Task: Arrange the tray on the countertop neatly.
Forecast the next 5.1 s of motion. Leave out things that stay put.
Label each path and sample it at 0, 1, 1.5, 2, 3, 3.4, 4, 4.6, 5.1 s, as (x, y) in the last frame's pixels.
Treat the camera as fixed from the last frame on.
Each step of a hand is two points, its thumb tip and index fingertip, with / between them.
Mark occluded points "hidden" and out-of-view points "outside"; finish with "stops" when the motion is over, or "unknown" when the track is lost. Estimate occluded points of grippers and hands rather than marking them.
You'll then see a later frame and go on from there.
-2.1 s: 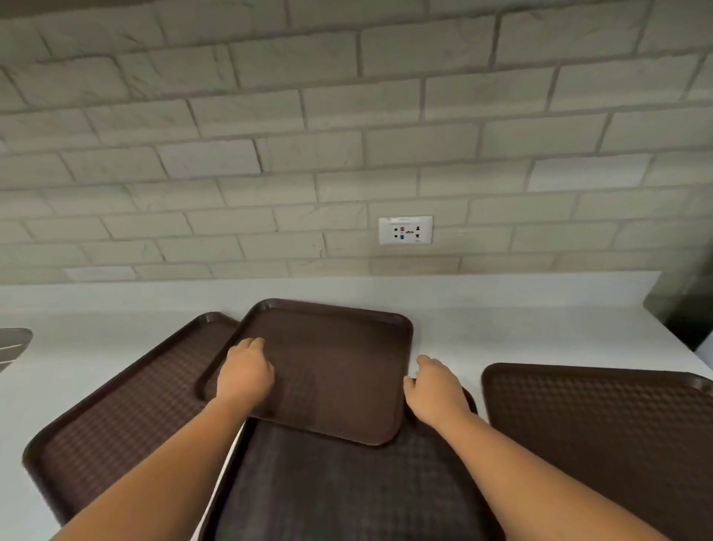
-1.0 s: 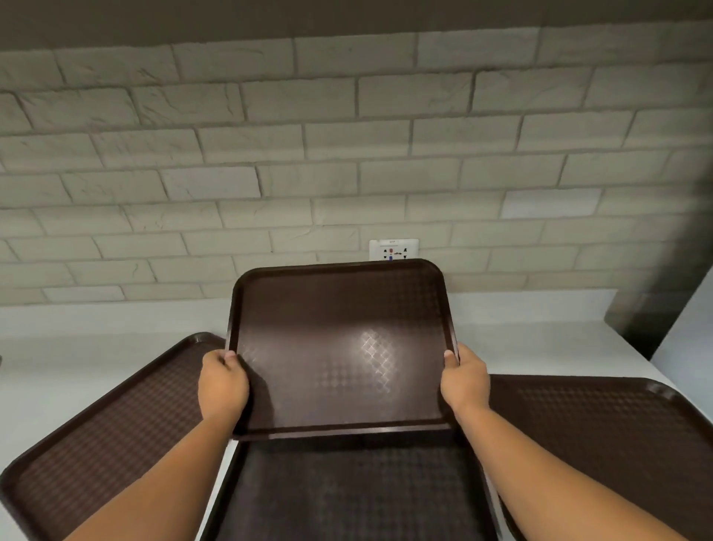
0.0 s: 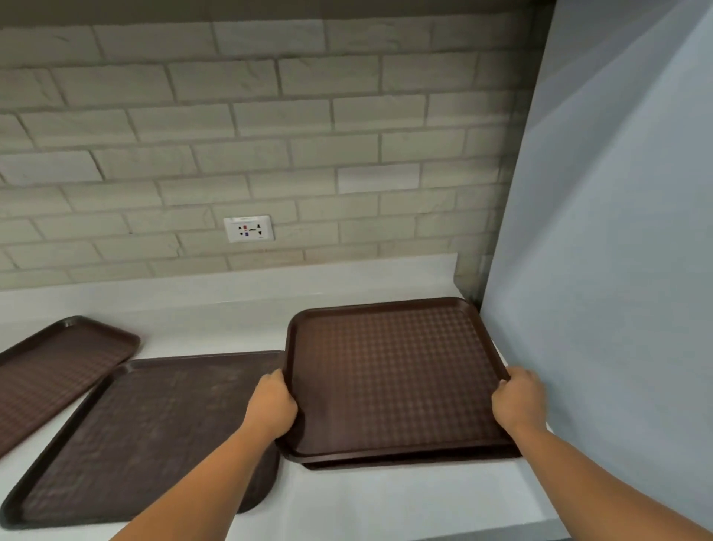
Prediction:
dark brown scuffed tray: (162, 429) (162, 429) (162, 429) (185, 432) (235, 337) (333, 338) (400, 383) (397, 396) (392, 397)
left hand: (283, 394)/(289, 389) (298, 380)/(293, 382) (167, 376)/(162, 356) (63, 432)/(65, 424) (75, 350)/(81, 339) (200, 351)/(209, 331) (295, 383)/(298, 374) (301, 393)/(303, 387) (303, 392)/(294, 382)
right hand: (507, 384)/(502, 381) (481, 386)/(491, 362) (290, 369)/(295, 357) (272, 419)/(276, 388) (310, 327)/(323, 306) (435, 336)/(434, 335) (513, 383)/(508, 365) (511, 392)/(503, 383) (506, 392)/(504, 378)

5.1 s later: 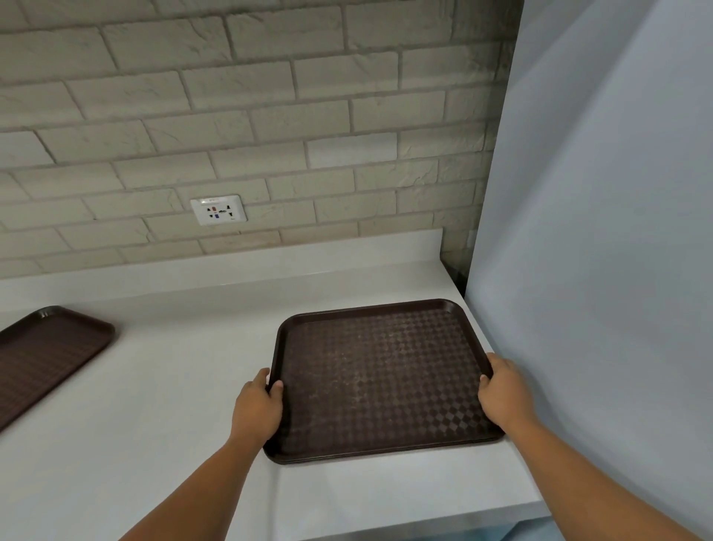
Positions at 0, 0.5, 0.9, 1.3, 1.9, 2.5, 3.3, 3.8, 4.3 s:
dark brown scuffed tray: (379, 377) (399, 358) (399, 358) (399, 358) (399, 358) (399, 358) (399, 358) (399, 358) hidden
reddish-brown checkered tray: (39, 359) (39, 359) (39, 359) (39, 359) (3, 403) (66, 344) (255, 325) (365, 354) (382, 377)
left hand: (276, 380)/(267, 369) (174, 367)/(166, 352) (4, 424)/outside outside outside outside (105, 346)/(109, 329) (241, 375)/(247, 351) (270, 388)/(271, 371)
right hand: (484, 376)/(484, 361) (332, 342)/(333, 324) (164, 363)/(164, 347) (78, 354)/(85, 339) (99, 337)/(106, 333) (145, 305)/(149, 308) (350, 311)/(351, 309) (483, 356)/(481, 354) (499, 380)/(492, 380)

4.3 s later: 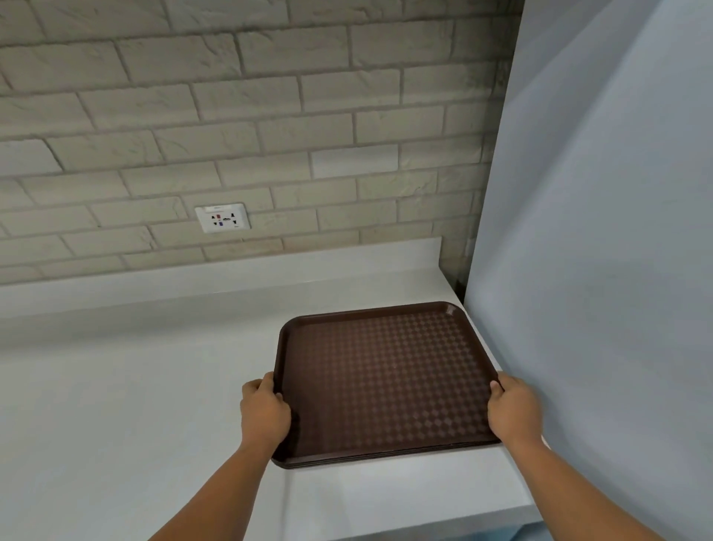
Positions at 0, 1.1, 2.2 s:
reddish-brown checkered tray: (383, 382) (374, 330) (372, 309)
left hand: (274, 393)/(275, 376) (277, 343)/(287, 338) (294, 318)/(291, 318)
right hand: (499, 383)/(492, 384) (474, 330)/(470, 319) (462, 312)/(461, 306)

